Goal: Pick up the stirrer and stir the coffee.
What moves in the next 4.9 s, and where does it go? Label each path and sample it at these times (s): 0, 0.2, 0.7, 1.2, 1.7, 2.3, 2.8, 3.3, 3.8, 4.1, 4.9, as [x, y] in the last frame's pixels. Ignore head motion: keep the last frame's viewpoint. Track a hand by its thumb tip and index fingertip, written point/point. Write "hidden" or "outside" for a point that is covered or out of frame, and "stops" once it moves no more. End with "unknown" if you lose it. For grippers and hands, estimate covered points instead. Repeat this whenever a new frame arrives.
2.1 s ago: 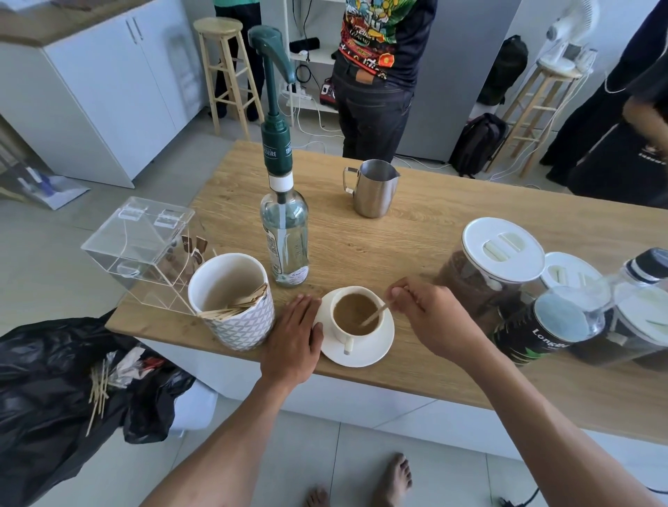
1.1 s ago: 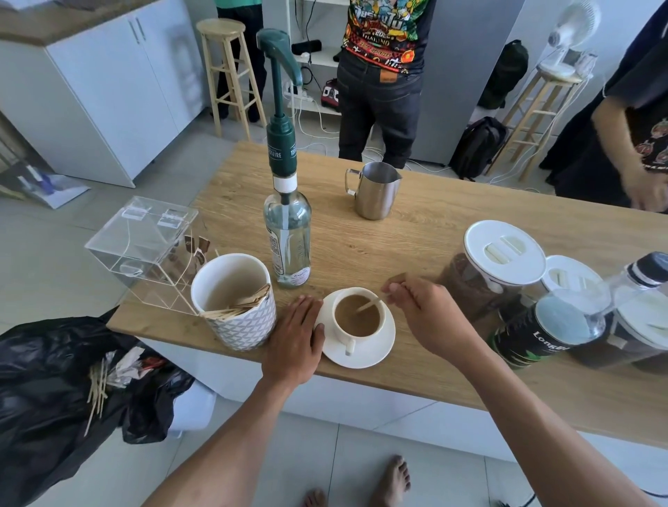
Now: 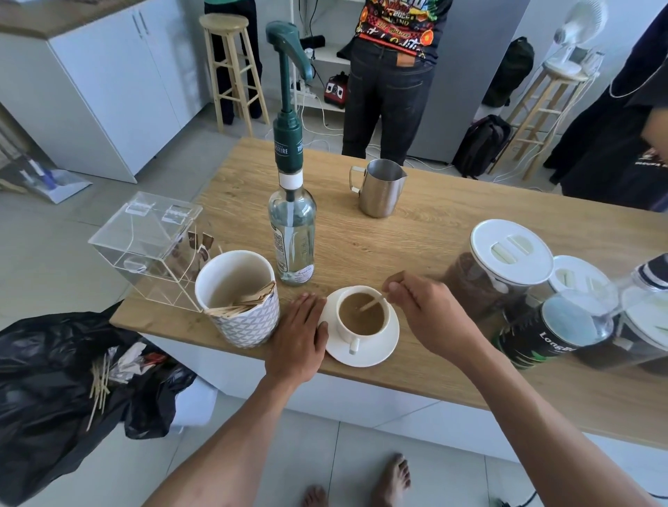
wooden stirrer: [376, 300] [384, 298] [387, 311] [379, 299] [391, 310] [389, 310] [388, 311] [382, 313] [394, 311] [391, 299] [404, 335]
left hand: [322, 320]/[321, 301] [325, 320]/[324, 300] [325, 321]/[324, 302] [325, 321]/[324, 302] [325, 320]/[324, 301] [324, 319]/[324, 299] [324, 320]/[324, 300] [324, 320]/[323, 301] [324, 321]/[323, 301] [324, 320]/[323, 301] [327, 355]/[317, 324]
right hand: [394, 284]/[387, 293] [403, 279]/[398, 289] [401, 287]/[396, 299] [400, 286]/[392, 294] [414, 284]/[407, 294] [412, 282]/[405, 292] [411, 282]/[404, 292] [402, 292]/[393, 302] [419, 286]/[412, 295] [427, 284]/[416, 287] [432, 315]/[423, 319]

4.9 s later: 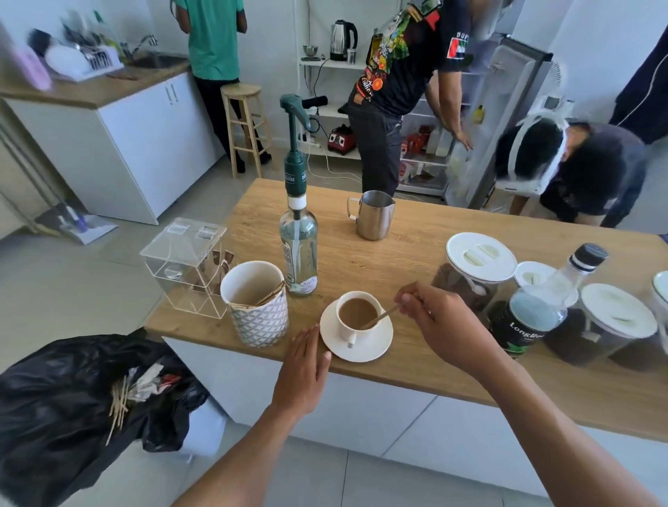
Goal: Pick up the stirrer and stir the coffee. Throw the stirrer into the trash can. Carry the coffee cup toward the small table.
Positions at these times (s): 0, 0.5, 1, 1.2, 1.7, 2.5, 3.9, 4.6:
wooden stirrer: [384, 315] [377, 331] [268, 375] [200, 392] [99, 395] [72, 378] hidden hidden
left hand: [326, 350]/[317, 326] [319, 363]/[308, 378] [218, 403]/[214, 418] [167, 423]/[161, 448] [61, 448]/[60, 469] [20, 422]/[29, 435] [43, 381]/[55, 390] [220, 393]/[217, 410]
right hand: [405, 296]/[399, 303] [408, 324]/[397, 323] [290, 375]/[282, 372] [235, 389]/[236, 393] [152, 397]/[138, 404] [99, 403]/[92, 407] [86, 362]/[80, 378] [256, 389]/[255, 413]

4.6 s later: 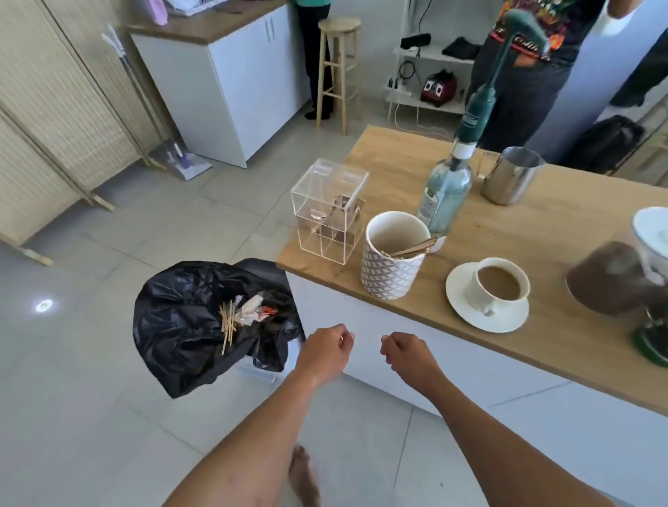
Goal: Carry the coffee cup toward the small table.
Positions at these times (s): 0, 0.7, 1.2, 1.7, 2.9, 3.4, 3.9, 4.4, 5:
white coffee cup: [497, 286] [497, 286] [497, 286] [498, 286] [501, 288] [535, 308] [621, 387] outside outside
white saucer: [487, 298] [487, 298] [487, 298] [486, 300] [489, 302] [521, 322] [594, 394] outside outside
left hand: [351, 334]/[346, 348] [465, 298]/[461, 304] [474, 266]/[469, 276] [475, 269]/[464, 277] [482, 270]/[474, 277] [515, 287]/[509, 297] [596, 356]/[584, 366] outside outside
right hand: [387, 337]/[384, 359] [561, 340]/[547, 355] [542, 295]/[529, 307] [534, 286]/[523, 292] [530, 287]/[517, 295] [572, 312]/[558, 319] outside/[645, 404] outside unknown

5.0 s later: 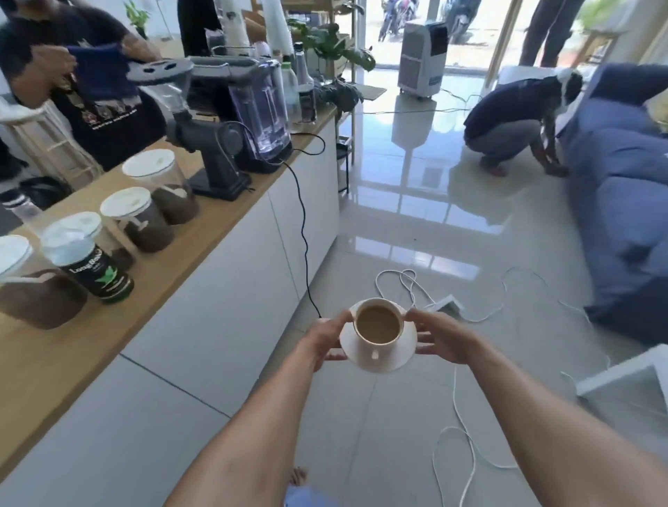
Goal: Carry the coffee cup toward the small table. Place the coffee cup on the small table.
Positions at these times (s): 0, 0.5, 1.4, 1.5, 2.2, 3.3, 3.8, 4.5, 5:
white coffee cup: [378, 327] [486, 332] [667, 371] outside outside outside outside outside outside
white saucer: [378, 338] [482, 341] [657, 376] outside outside outside outside outside outside
left hand: [355, 318]/[356, 328] [475, 311]/[460, 326] [656, 343]/[640, 351] outside outside outside outside outside outside
right hand: [401, 319]/[397, 321] [516, 338]/[511, 337] outside outside outside outside outside outside outside

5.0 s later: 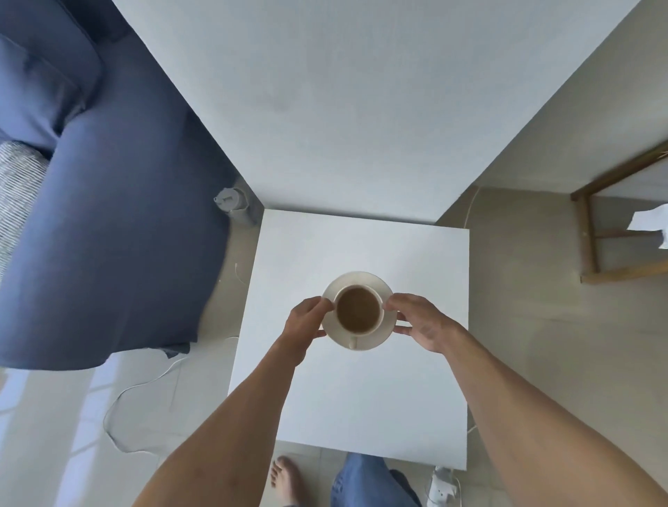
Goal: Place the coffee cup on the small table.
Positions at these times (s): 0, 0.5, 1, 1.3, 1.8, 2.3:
left hand: [334, 305]/[339, 309] [335, 310]/[338, 309] [336, 314]/[340, 313] [335, 315]/[338, 315] [334, 315]/[339, 319] [332, 311]/[317, 309]
right hand: [383, 307]/[385, 307] [376, 312]/[376, 312] [373, 315]/[368, 314] [371, 316]/[366, 314] [371, 316]/[372, 322] [370, 316]/[378, 308]

